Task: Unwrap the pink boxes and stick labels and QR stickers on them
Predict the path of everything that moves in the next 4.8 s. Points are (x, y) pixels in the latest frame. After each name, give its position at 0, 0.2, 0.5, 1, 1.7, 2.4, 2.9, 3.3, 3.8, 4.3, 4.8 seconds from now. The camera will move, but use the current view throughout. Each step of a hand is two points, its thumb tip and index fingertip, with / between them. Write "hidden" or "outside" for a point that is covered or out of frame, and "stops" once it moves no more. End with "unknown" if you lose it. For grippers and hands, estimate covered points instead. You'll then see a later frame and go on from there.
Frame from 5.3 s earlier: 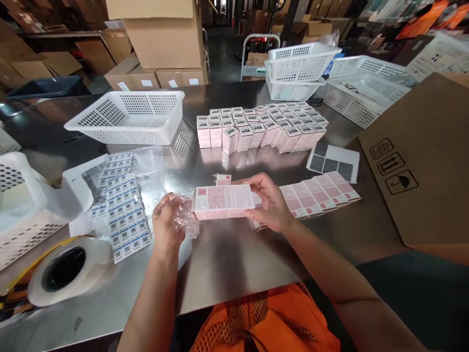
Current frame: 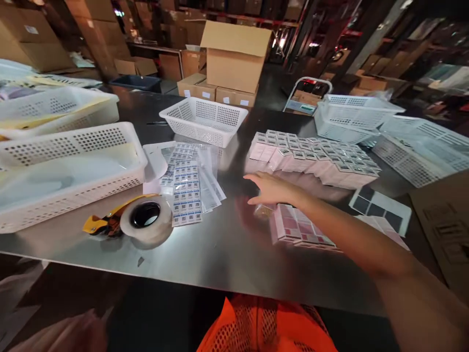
pink box: (264, 208) (266, 202) (268, 186) (299, 206) (293, 203) (281, 195) (296, 195) (274, 216) (272, 222) (281, 222) (281, 222)
crumpled clear plastic wrappers: hidden hidden hidden hidden hidden hidden (232, 199) (231, 236) (244, 254) (258, 259) (253, 252)
right hand: (251, 201)/(245, 179) (264, 205)/(257, 185) (266, 182)/(268, 178) (300, 219)/(306, 200) (320, 231)/(318, 235) (300, 216)/(295, 210) (306, 185)/(295, 177) (276, 203)/(266, 201) (291, 250)/(272, 201) (295, 248)/(280, 204) (333, 190)/(338, 180)

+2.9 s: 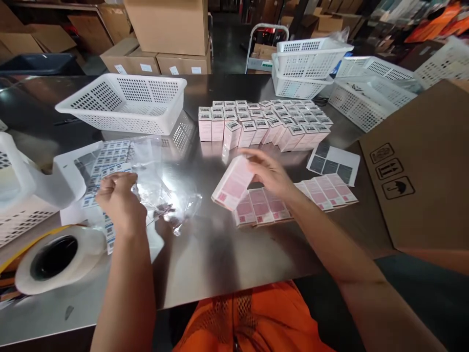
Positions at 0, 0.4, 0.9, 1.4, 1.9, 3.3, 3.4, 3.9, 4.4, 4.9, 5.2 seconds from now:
pink box: (234, 183) (224, 207) (223, 213) (234, 208) (238, 209) stops
pink box: hidden hidden hidden hidden hidden (206, 180) (209, 183) (219, 197) (215, 203) (215, 204) (211, 197)
crumpled clear plastic wrappers: (167, 203) (177, 244) (198, 257) (214, 257) (207, 251) (214, 247) (206, 235) (182, 244) (201, 243) (207, 238) (208, 226)
left hand: (131, 177)/(130, 183) (210, 200)/(201, 190) (230, 217)/(219, 193) (237, 210)/(227, 187) (234, 203)/(225, 192) (220, 193)/(216, 183) (219, 197)/(211, 182) (209, 205)/(202, 175) (205, 183)/(205, 182) (208, 180)/(203, 190) (185, 175)/(185, 189)
right hand: (245, 167)/(236, 159) (226, 190)/(218, 189) (246, 237)/(225, 188) (251, 232)/(234, 189) (286, 159)/(291, 146) (218, 210)/(218, 199) (226, 212)/(229, 193) (235, 207)/(233, 193) (248, 232)/(249, 236) (254, 234)/(247, 229) (240, 205)/(246, 203)

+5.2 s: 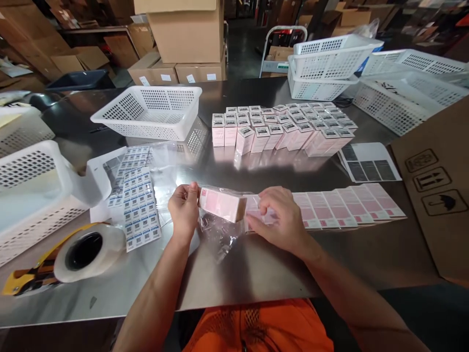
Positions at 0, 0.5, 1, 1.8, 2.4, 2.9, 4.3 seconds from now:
pink box: (221, 204) (226, 205) (229, 212) (232, 221) stops
pink box: (245, 140) (245, 140) (245, 140) (245, 140) (232, 150) (236, 208) (225, 206)
crumpled clear plastic wrappers: (218, 233) (199, 229) (155, 194) (168, 214) (191, 242) (196, 248) (213, 231)
left hand: (197, 181)/(196, 194) (183, 174)/(181, 201) (132, 180)/(125, 196) (161, 177)/(160, 181) (209, 191)/(210, 195) (217, 206)/(226, 195) (198, 182)/(202, 195)
right hand: (251, 214)/(257, 213) (240, 218)/(241, 191) (248, 199)/(227, 198) (226, 185)/(215, 178) (237, 158)/(241, 140) (262, 205)/(250, 188) (255, 220)/(251, 210)

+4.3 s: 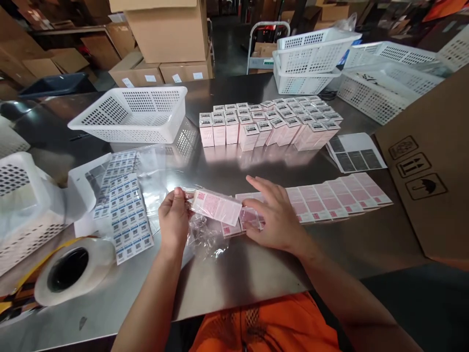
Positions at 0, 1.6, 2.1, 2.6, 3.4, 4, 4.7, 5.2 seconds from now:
pink box: (217, 207) (207, 218) (214, 221) (219, 222) stops
pink box: (249, 136) (249, 136) (249, 136) (249, 136) (221, 209) (220, 211) (211, 210) (240, 178)
crumpled clear plastic wrappers: (205, 235) hidden (132, 206) (156, 217) (198, 236) (201, 239) (194, 244) (155, 229)
right hand: (248, 220)/(243, 209) (209, 201)/(196, 211) (202, 223)/(203, 227) (249, 139)/(239, 129) (245, 212)/(237, 190) (242, 209)/(235, 206) (240, 233)/(244, 222) (240, 174)/(235, 175)

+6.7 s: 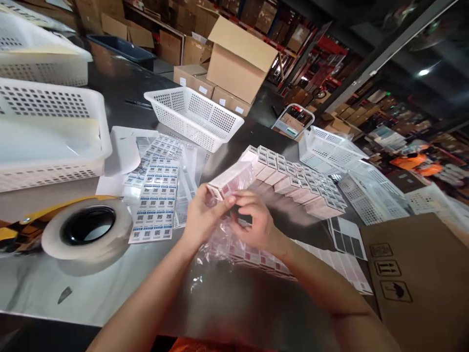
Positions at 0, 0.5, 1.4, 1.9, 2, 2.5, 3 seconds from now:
pink box: (232, 182) (251, 214) (213, 220) (218, 220) (215, 221) (215, 232) (231, 227)
crumpled clear plastic wrappers: (215, 244) (227, 254) (228, 257) (231, 253) (232, 252) (236, 259) (242, 265)
left hand: (235, 198)/(223, 194) (250, 229)/(253, 200) (245, 212)/(234, 210) (237, 208)/(228, 221) (233, 207)/(226, 223) (241, 207)/(229, 218) (251, 227)/(223, 235)
right hand: (235, 213)/(237, 214) (279, 233)/(284, 228) (291, 260)/(279, 272) (283, 251)/(299, 243) (282, 250)/(295, 241) (286, 268)/(287, 245) (277, 261)/(282, 231)

